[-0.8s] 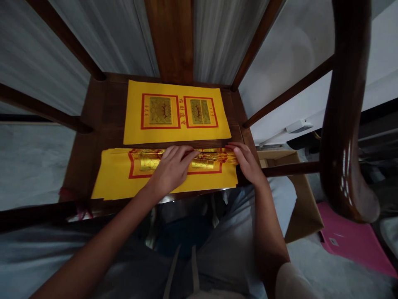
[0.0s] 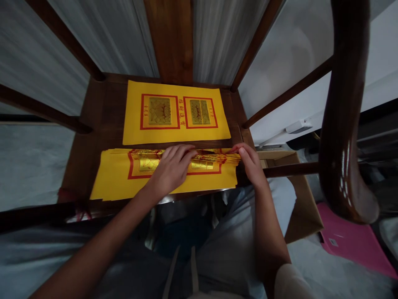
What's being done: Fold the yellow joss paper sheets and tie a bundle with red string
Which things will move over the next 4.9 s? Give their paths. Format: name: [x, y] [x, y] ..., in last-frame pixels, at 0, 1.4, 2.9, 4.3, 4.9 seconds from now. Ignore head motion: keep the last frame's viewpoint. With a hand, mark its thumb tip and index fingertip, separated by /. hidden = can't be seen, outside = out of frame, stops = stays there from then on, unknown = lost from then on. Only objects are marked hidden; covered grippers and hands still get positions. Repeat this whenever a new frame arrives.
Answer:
left hand: [187, 161]/[197, 153] [187, 163]/[200, 153] [196, 166]/[198, 154] [197, 165]/[198, 152] [198, 162]/[200, 147]
right hand: [239, 147]/[232, 153] [244, 146]/[228, 153] [229, 152]/[225, 148] [224, 112]/[223, 113] [217, 151]/[217, 143]

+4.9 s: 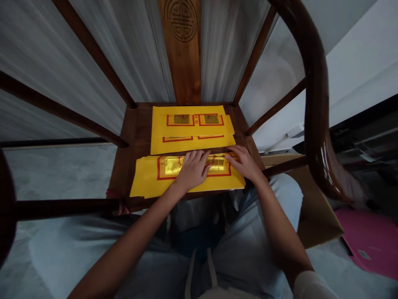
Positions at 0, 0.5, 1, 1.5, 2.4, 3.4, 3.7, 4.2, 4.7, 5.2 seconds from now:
stack of folded yellow joss paper: [188, 173] [193, 171] [193, 170] [196, 151] [199, 156] [201, 161] [201, 163] [199, 157] [200, 152] [202, 150]
left hand: [209, 165]/[211, 152] [169, 156]/[156, 147] [155, 154]/[146, 153] [136, 148]/[148, 143] [137, 153]/[152, 142] [147, 142]/[160, 146] [150, 142]/[163, 146] [122, 160]/[141, 135] [173, 166]/[149, 137] [173, 163]/[162, 139]
right hand: [225, 155]/[224, 148] [223, 159]/[224, 154] [226, 156]/[229, 154] [243, 146]/[248, 146] [259, 142]/[260, 135] [265, 138]/[260, 139] [267, 136]/[257, 141] [266, 130]/[255, 138] [266, 131]/[257, 139] [267, 131]/[260, 140]

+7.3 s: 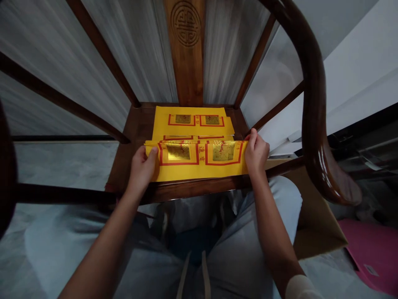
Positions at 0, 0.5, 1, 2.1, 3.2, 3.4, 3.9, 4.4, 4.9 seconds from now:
stack of folded yellow joss paper: [199, 159] [196, 169] [194, 170] [195, 171] [192, 171] [192, 170] stops
left hand: [158, 148]/[157, 152] [159, 157]/[156, 164] [161, 161]/[154, 152] [180, 159]/[185, 156] [209, 189]/[212, 171] [209, 187]/[211, 175] [209, 185]/[210, 175] [209, 183]/[211, 176] [209, 183]/[211, 181]
right hand: [254, 131]/[244, 141] [214, 156]/[213, 149] [206, 159]/[203, 155] [217, 156]/[212, 152] [217, 156]/[212, 153] [216, 156]/[211, 154] [212, 156]/[211, 157] stops

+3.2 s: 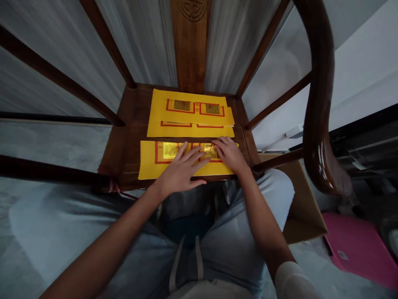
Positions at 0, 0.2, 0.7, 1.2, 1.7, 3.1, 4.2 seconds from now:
left hand: [205, 177]/[209, 160] [205, 176]/[208, 165] [205, 174]/[207, 164] [205, 172]/[207, 165] [206, 172]/[207, 170] [162, 176]/[168, 170] [186, 144]/[191, 137]
right hand: [215, 146]/[209, 143] [214, 146]/[208, 144] [210, 146]/[209, 147] [207, 147]/[209, 144] [207, 146]/[209, 145] stops

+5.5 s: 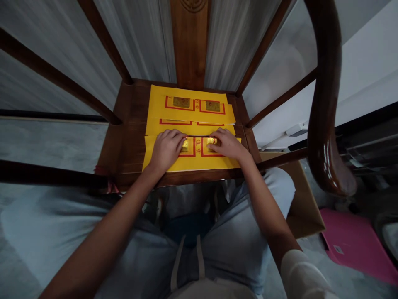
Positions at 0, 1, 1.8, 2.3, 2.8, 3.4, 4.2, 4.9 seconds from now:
stack of folded yellow joss paper: [194, 153] [200, 150] [198, 130] [192, 138] [193, 145] [198, 144] [193, 122] [190, 126]
left hand: [185, 140]/[189, 138] [176, 138]/[167, 120] [182, 116]/[177, 107] [184, 128]/[188, 125] [187, 131]/[188, 123] [198, 142]/[201, 135] [191, 128]/[188, 110] [189, 131]/[182, 108]
right hand: [208, 144]/[209, 139] [202, 142]/[215, 144] [205, 128]/[201, 131] [196, 131]/[195, 130] [198, 136]/[198, 136] [205, 136]/[206, 135] [200, 138]/[199, 129] [199, 141]/[200, 135]

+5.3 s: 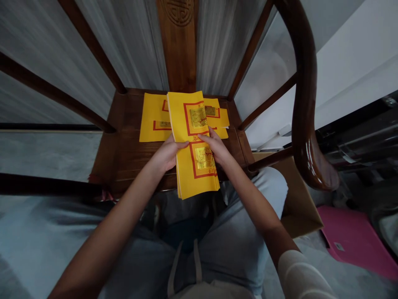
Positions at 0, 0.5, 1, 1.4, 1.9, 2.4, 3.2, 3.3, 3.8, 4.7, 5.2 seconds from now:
stack of folded yellow joss paper: [193, 141] [196, 150] [194, 130] [191, 91] [187, 82] [187, 85] [191, 85] [190, 90] [200, 98] [190, 139] [187, 147]
left hand: [193, 144]/[190, 125] [195, 151]/[196, 135] [195, 134]/[190, 120] [187, 126]/[180, 108] [183, 125]/[181, 116] [183, 127]/[183, 121] [184, 129]/[187, 124] [184, 130]/[185, 125] [189, 141]/[192, 136] [164, 140]/[175, 136] [163, 145]/[174, 143]
right hand: [196, 134]/[198, 127] [199, 131]/[200, 123] [201, 118]/[211, 99] [206, 113]/[225, 83] [202, 121]/[219, 93] [202, 122]/[212, 99] [202, 122]/[206, 107] [200, 123]/[203, 112] [203, 123]/[204, 121] [230, 130]/[229, 126] [221, 142]/[229, 127]

